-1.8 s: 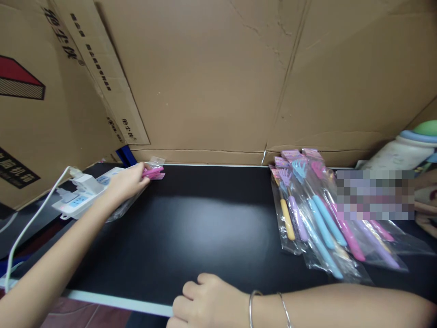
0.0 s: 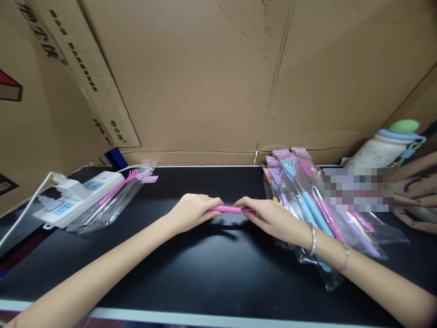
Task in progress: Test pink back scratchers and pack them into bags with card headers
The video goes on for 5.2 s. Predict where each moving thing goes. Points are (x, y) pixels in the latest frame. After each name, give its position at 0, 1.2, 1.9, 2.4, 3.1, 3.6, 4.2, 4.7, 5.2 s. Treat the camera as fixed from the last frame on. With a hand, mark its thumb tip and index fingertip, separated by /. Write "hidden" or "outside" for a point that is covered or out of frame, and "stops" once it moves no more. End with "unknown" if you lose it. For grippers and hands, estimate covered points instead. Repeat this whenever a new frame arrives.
pink telescopic back scratcher: (234, 210) (228, 198) (229, 202) (230, 195) (227, 188) (228, 192) (229, 195) (229, 196) (230, 208)
left hand: (221, 213)/(219, 209) (215, 203)/(218, 203) (213, 208)/(210, 210) (210, 200)/(213, 196) (202, 193)/(204, 189) (205, 196)/(207, 192) (207, 200)/(209, 198) (208, 202)/(208, 201) (217, 211)/(215, 207)
right hand: (247, 211)/(237, 209) (256, 200)/(252, 200) (253, 201)/(250, 204) (258, 198)/(256, 198) (264, 190)/(261, 189) (264, 193)/(261, 192) (264, 194)/(262, 194) (260, 197)/(258, 195) (250, 208)/(249, 211)

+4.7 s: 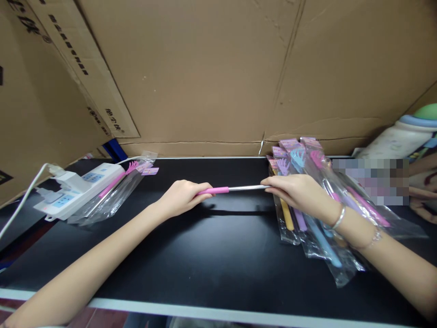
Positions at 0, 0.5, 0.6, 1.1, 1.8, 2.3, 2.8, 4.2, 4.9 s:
pink telescopic back scratcher: (234, 189) (235, 201) (237, 203) (240, 206) (239, 209) (239, 187) (247, 186) (251, 207) (259, 191)
left hand: (211, 195)/(211, 194) (221, 204)/(218, 199) (223, 206)/(221, 201) (228, 210)/(223, 205) (229, 211)/(236, 202) (208, 186)/(218, 182) (154, 185)/(162, 182) (227, 209)/(218, 203) (144, 192)/(139, 192)
right hand: (267, 189)/(264, 187) (256, 201)/(254, 204) (255, 203)/(254, 205) (254, 207)/(257, 206) (247, 211)/(249, 204) (272, 187)/(268, 188) (343, 191)/(336, 188) (290, 211)/(296, 217) (385, 196)/(385, 199)

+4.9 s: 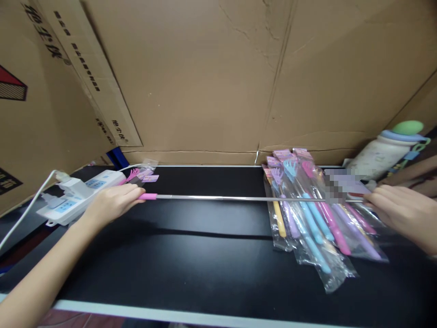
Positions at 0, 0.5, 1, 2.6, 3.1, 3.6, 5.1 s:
pink telescopic back scratcher: (253, 199) (248, 196) (243, 205) (253, 197) (256, 202) (236, 214) (252, 199)
left hand: (144, 198)/(139, 199) (137, 193)/(133, 190) (172, 205)/(171, 200) (142, 194)/(136, 194) (158, 200)/(155, 196) (202, 213)/(193, 214) (148, 197)/(141, 196)

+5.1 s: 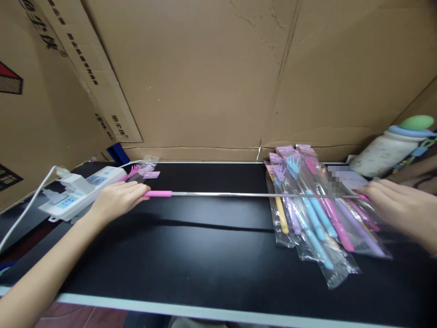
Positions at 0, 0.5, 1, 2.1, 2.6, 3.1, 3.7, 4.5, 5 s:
pink telescopic back scratcher: (254, 195) (258, 191) (255, 191) (254, 197) (258, 193) (248, 203) (243, 219) (265, 203) (264, 196)
left hand: (149, 193)/(142, 192) (136, 189)/(134, 184) (165, 187)/(166, 180) (178, 194)/(168, 192) (134, 188)/(127, 187) (136, 193)/(135, 193) (212, 219)/(206, 213) (128, 192)/(123, 196) (135, 192)/(133, 188)

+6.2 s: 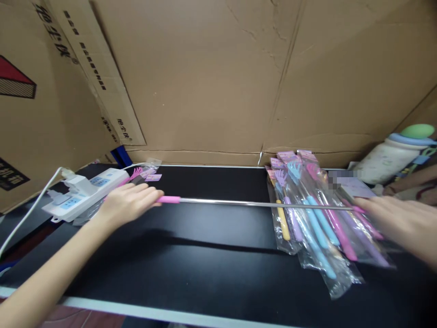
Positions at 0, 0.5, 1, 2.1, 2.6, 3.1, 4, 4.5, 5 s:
pink telescopic back scratcher: (258, 204) (265, 201) (255, 213) (268, 205) (268, 200) (245, 222) (258, 188) (260, 194) (248, 215)
left hand: (163, 199)/(158, 198) (134, 195)/(133, 190) (170, 210)/(168, 204) (131, 195)/(125, 195) (132, 194)/(130, 189) (196, 218)/(193, 211) (247, 222)/(249, 225) (231, 214)/(233, 214) (231, 210)/(229, 207)

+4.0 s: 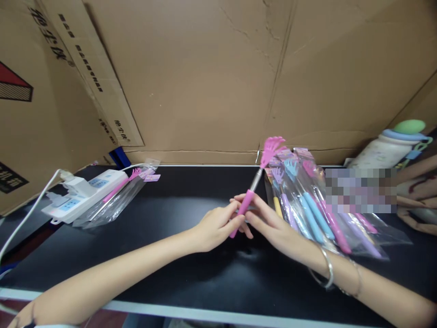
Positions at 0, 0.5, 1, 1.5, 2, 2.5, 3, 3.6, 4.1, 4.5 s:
pink telescopic back scratcher: (254, 185) (257, 191) (245, 211) (251, 193) (252, 195) (247, 207) (249, 194) (249, 194) (246, 218) (241, 203)
left hand: (244, 218)/(246, 221) (228, 211)/(231, 211) (228, 207)/(227, 205) (165, 189)/(163, 189) (162, 193)/(162, 192) (228, 206)/(222, 207) (161, 193)/(158, 193) (161, 194)/(159, 193) (221, 212)/(217, 212) (211, 189)/(212, 192)
right hand: (248, 210)/(239, 197) (256, 203)/(260, 214) (253, 218)/(263, 218) (328, 199)/(338, 200) (336, 201)/(333, 196) (262, 208)/(267, 210) (331, 201)/(332, 198) (329, 200)/(326, 194) (259, 220)/(261, 216) (257, 211)/(252, 213)

